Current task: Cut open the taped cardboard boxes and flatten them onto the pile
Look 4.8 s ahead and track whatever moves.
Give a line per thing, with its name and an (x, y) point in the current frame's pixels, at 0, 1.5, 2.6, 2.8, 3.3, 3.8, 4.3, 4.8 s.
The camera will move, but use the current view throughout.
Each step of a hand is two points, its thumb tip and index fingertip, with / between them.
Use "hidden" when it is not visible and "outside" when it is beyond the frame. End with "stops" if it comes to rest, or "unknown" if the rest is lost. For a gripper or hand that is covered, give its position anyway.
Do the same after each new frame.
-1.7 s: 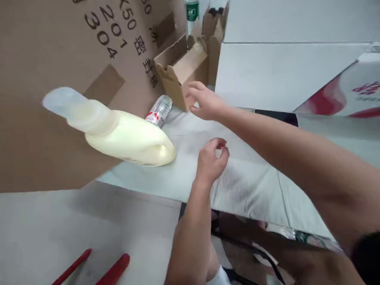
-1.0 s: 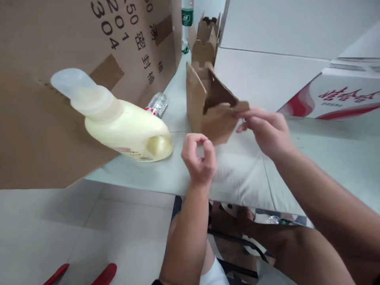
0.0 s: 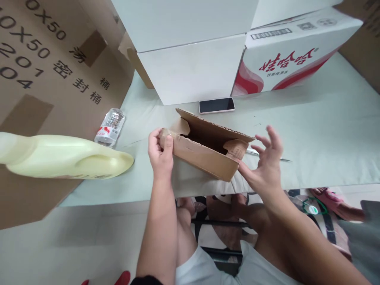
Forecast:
small brown cardboard box: (205, 146) (229, 143) (217, 148) (219, 149) (216, 146) stops
white utility knife: (270, 157) (270, 157) (277, 139) (336, 164) (285, 198) (278, 202) (282, 207) (281, 209)
left hand: (170, 135)/(164, 130) (201, 145)/(208, 153) (205, 158)/(215, 150) (209, 159)/(218, 150) (209, 160)/(218, 150) (208, 161)/(217, 151) stops
right hand: (233, 159)/(256, 130) (249, 166)/(240, 150) (277, 149)/(275, 148) (307, 158)/(308, 155) (249, 181)/(251, 184) (242, 181)/(244, 183) (245, 185)/(244, 186) (247, 188)/(247, 195)

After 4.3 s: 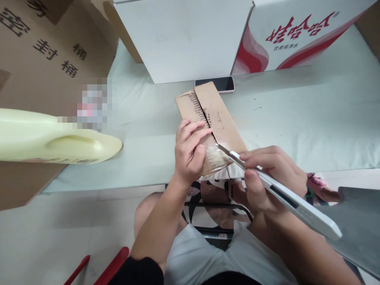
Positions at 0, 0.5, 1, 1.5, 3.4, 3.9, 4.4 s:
small brown cardboard box: (210, 128) (211, 128) (208, 126) (190, 112) (216, 149) (206, 141) (218, 160)
white utility knife: (280, 192) (279, 194) (346, 166) (260, 126) stops
left hand: (199, 144)/(213, 133) (198, 143)/(212, 134) (197, 141)/(200, 127) (164, 138)/(162, 114) unknown
right hand: (240, 168)/(240, 170) (242, 172)/(241, 179) (293, 146)/(294, 144) (232, 144)/(228, 138) (267, 143)/(252, 131) (260, 131)/(250, 138) (260, 139)/(243, 139)

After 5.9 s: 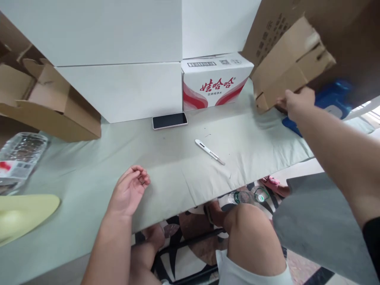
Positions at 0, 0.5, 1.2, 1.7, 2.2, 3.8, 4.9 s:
small brown cardboard box: (290, 65) (250, 90) stops
small brown cardboard box: (53, 105) (53, 105) (53, 105) (76, 167) (145, 177) (173, 157) (165, 167)
white utility knife: (210, 151) (210, 151) (210, 151) (210, 151) (210, 151) (210, 151) (226, 176)
left hand: (142, 171)/(139, 171) (136, 173)/(132, 170) (85, 196)/(85, 184) (20, 220)/(11, 220) (78, 180)/(92, 173) (151, 169)/(149, 167) (152, 184)/(164, 170)
right hand: (284, 89)/(285, 91) (228, 123)/(229, 119) (27, 165)/(0, 150) (96, 181)/(111, 178) (178, 185)/(186, 149) (191, 175)/(187, 152) (210, 179)/(223, 174)

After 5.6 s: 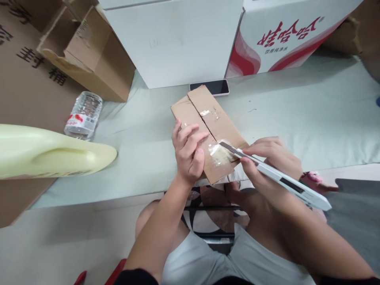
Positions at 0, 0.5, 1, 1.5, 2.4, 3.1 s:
small brown cardboard box: (209, 133) (209, 132) (208, 132) (211, 131) (212, 131) (199, 128)
white utility knife: (276, 176) (269, 177) (275, 178) (286, 183) (311, 191) (267, 138)
left hand: (197, 149)/(208, 136) (197, 149)/(209, 137) (197, 148)/(208, 136) (198, 148)/(208, 135) (197, 149)/(208, 136) (181, 141)/(188, 127)
right hand: (238, 155)/(240, 156) (234, 157)/(235, 159) (238, 158)/(240, 163) (241, 160)/(242, 164) (252, 166)/(256, 173) (250, 143)/(250, 133)

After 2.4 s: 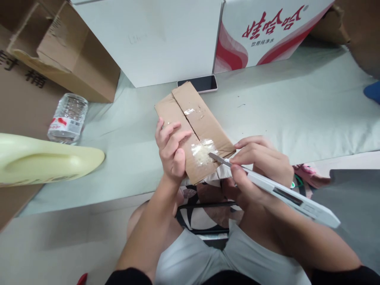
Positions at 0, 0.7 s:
small brown cardboard box: (194, 131) (181, 128)
white utility knife: (276, 190) (250, 135)
left hand: (179, 149)/(191, 135) (161, 142)/(170, 127)
right hand: (231, 164)/(233, 172) (236, 140)/(236, 130)

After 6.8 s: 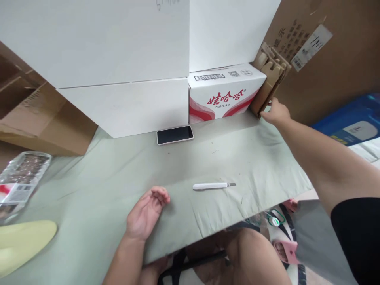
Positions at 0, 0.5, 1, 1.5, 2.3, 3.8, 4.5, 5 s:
small brown cardboard box: (45, 120) (45, 120) (47, 123) (87, 154) (168, 216) (176, 182) (168, 187) (172, 182)
white utility knife: (214, 186) (214, 186) (214, 186) (214, 186) (214, 186) (214, 186) (211, 185) (252, 182)
left hand: (150, 195)/(160, 196) (75, 232)/(99, 222) (2, 270)/(39, 252) outside/(14, 270) (94, 223)/(104, 209) (143, 199)/(141, 190) (133, 227)/(151, 198) (142, 224)/(159, 196)

